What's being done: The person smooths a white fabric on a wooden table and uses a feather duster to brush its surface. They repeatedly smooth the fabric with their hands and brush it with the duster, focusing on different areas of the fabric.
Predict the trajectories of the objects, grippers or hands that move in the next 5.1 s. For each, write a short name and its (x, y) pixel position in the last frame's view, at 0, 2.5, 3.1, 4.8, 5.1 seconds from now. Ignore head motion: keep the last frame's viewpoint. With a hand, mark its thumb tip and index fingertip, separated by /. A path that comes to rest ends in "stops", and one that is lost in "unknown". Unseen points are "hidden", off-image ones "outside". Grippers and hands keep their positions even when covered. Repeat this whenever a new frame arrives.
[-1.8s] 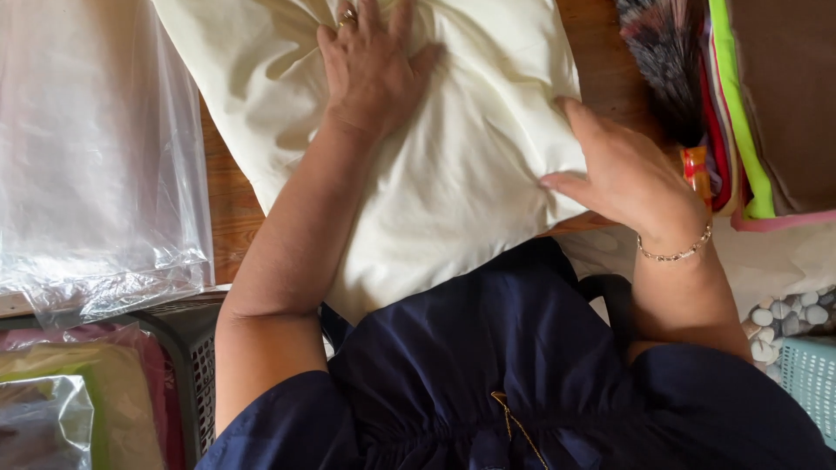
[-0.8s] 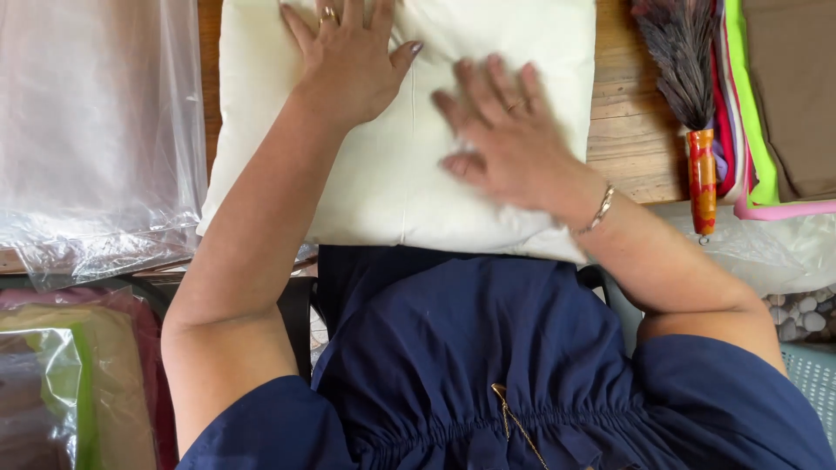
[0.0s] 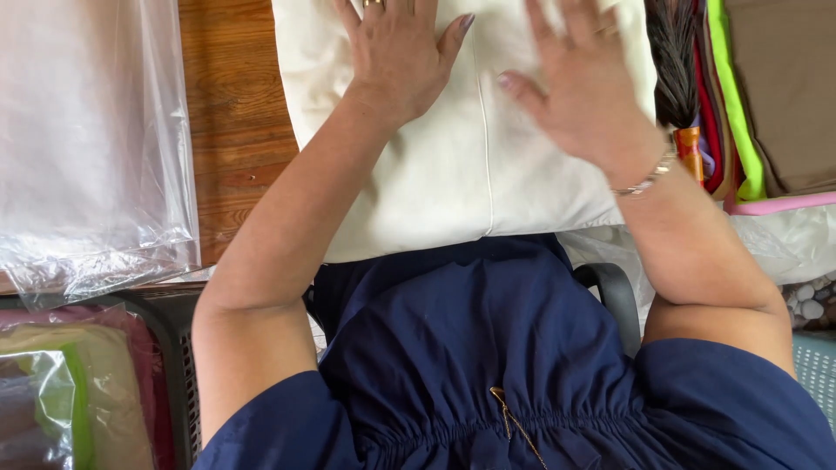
cream-white fabric cushion: (468, 98) (448, 107) stops
feather duster with orange handle: (671, 29) (670, 19) (653, 9) (642, 27) (663, 24)
left hand: (464, 20)/outside (465, 19)/outside (464, 23)/outside (447, 2)/outside outside
right hand: (503, 84)/(519, 7) (703, 82)/(695, 23) (682, 76)/(678, 13) (668, 94)/(665, 42) (673, 75)/(682, 29)

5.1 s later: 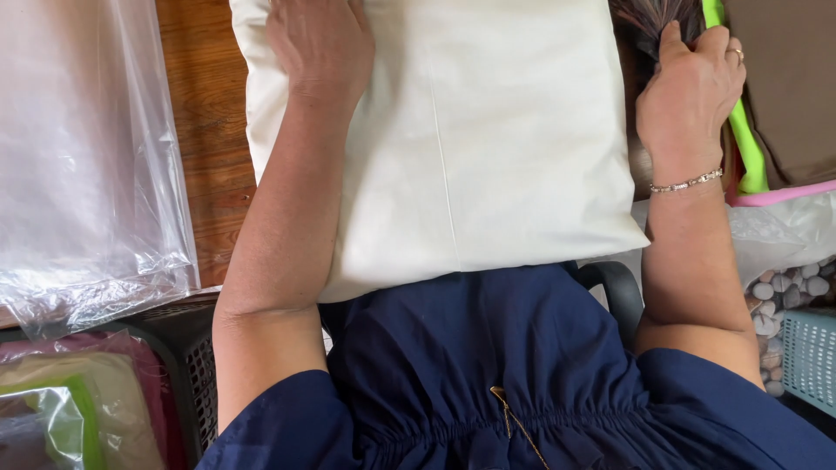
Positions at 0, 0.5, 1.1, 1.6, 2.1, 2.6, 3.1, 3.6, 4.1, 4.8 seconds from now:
cream-white fabric cushion: (438, 117) (443, 116) (443, 70) (442, 73) (447, 70) (431, 112) (420, 112) (420, 112) (420, 112) (435, 130)
feather duster with orange handle: (653, 20) (669, 32) (660, 33) (467, 143) (613, 54) (657, 35) (651, 38) stops
right hand: (666, 71)/(673, 25) (604, 80)/(605, 45) (664, 117)/(685, 64) (571, 195)/(535, 159) (657, 143)/(639, 100) (676, 109)/(667, 61) (459, 154)/(451, 91) (402, 94)/(385, 20) (422, 96)/(420, 25) (560, 23)/(543, 1)

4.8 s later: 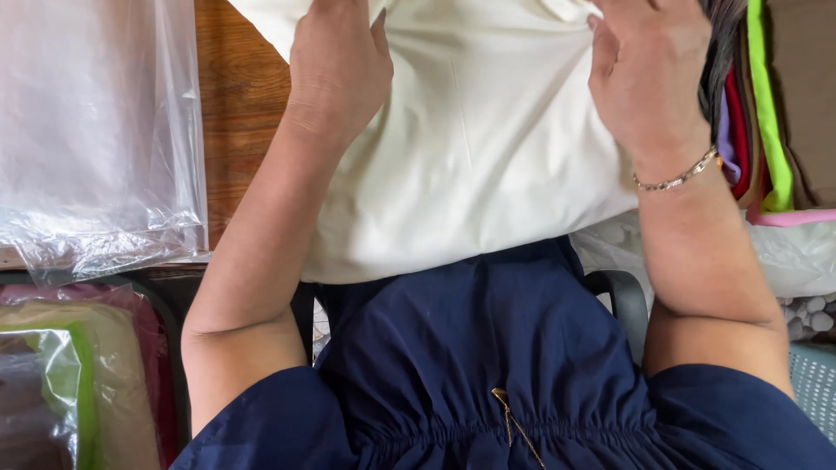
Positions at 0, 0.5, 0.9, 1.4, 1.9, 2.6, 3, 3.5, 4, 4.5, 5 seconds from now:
cream-white fabric cushion: (464, 117) (448, 96) (426, 94) (461, 78) (450, 80) (460, 73) (455, 79) (436, 111) stops
feather duster with orange handle: (722, 52) (705, 35) (696, 26) (650, 34) (666, 2) (496, 96) (701, 19) (575, 27) (711, 17) (673, 13) (696, 19)
left hand: (374, 23)/outside (425, 131)/(391, 120) (481, 159)/(469, 82) (480, 66)/(475, 23) (404, 132)/(346, 82) (423, 104)/(369, 41) (417, 114)/(347, 55) (394, 158)/(360, 83) (480, 118)/(455, 27) (478, 123)/(465, 41) (468, 84)/outside
right hand: (606, 18)/outside (633, 4)/outside (673, 121)/(717, 69) (659, 135)/(674, 88) (717, 116)/(704, 59) (586, 179)/(553, 141) (729, 117)/(721, 68) (658, 101)/(629, 66) (736, 71)/(732, 29) (702, 93)/(702, 40) (596, 97)/(630, 66)

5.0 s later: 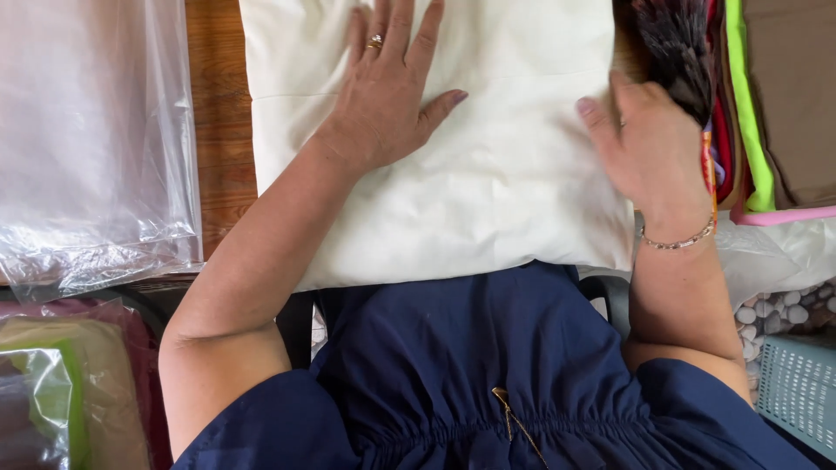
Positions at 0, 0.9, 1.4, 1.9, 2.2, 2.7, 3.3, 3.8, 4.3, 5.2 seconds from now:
cream-white fabric cushion: (438, 117) (437, 121) (451, 106) (466, 58) (466, 58) (464, 72) (438, 71) stops
left hand: (462, 89)/outside (391, 101)/(314, 20) (339, 27)/outside unknown
right hand: (587, 103)/(618, 72) (574, 98)/(625, 37) (564, 36)/outside (460, 123)/(473, 45) (555, 81)/(597, 15) (545, 162)/(539, 148) (467, 105)/(457, 47) (460, 68)/(450, 14) (436, 19)/outside (564, 91)/(601, 25)

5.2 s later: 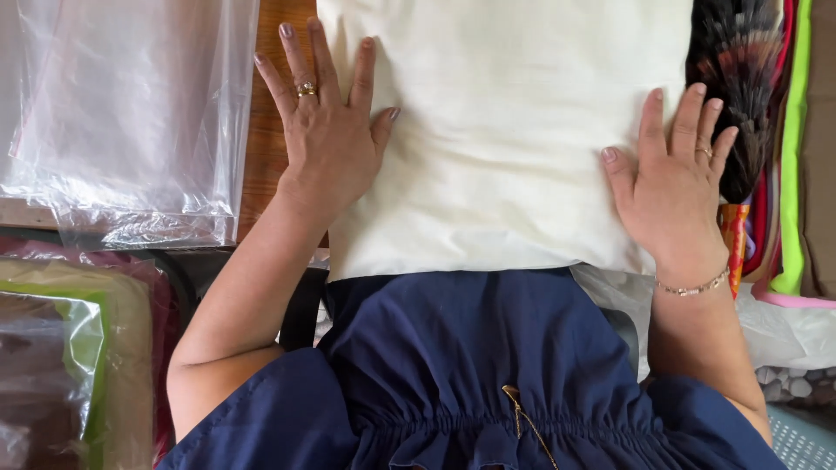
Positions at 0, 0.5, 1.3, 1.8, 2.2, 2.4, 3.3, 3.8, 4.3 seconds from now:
feather duster with orange handle: (738, 72) (738, 72) (731, 64) (629, 83) (570, 21) (431, 149) (484, 190) (515, 179) (528, 163)
left hand: (397, 109)/(370, 35) (411, 158)/(366, 91) (466, 181)/(435, 108) (485, 187)/(458, 114) (487, 191)/(464, 118) (484, 189)/(464, 119) (481, 195)/(421, 108) (484, 196)/(429, 109) (487, 197)/(432, 108)
right hand: (608, 149)/(657, 91) (617, 167)/(666, 115) (692, 153)/(775, 108) (678, 179)/(674, 152) (636, 76)/(617, 19) (551, 169)/(509, 139) (592, 235)/(551, 191) (615, 227)/(584, 187) (632, 214)/(598, 169)

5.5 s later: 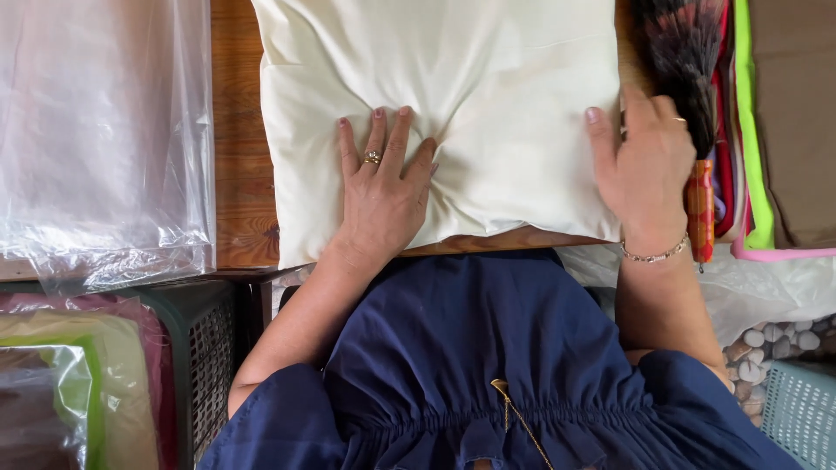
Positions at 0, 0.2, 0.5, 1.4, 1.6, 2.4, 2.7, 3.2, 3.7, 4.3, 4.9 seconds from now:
cream-white fabric cushion: (441, 98) (434, 99) (474, 127) (456, 119) (456, 119) (456, 119) (456, 119) (475, 124) (530, 96) (455, 109) (455, 97)
feather duster with orange handle: (682, 39) (682, 39) (682, 39) (682, 39) (682, 39) (682, 39) (682, 39) (682, 39) (682, 39) (714, 31) (669, 22)
left hand: (430, 159)/(428, 142) (422, 170)/(426, 162) (438, 222)/(448, 203) (444, 123)/(426, 48) (443, 127)/(430, 55) (394, 78)/(340, 13) (404, 108)/(357, 42) unknown
right hand: (598, 110)/(627, 88) (576, 117)/(592, 119) (625, 154)/(644, 134) (460, 155)/(461, 89) (485, 70)/(482, 23) (488, 86)/(506, 13) (562, 115)/(584, 58) (581, 27)/(618, 12) (667, 91)/(654, 60) (720, 78)/(746, 23) (696, 55)/(692, 11)

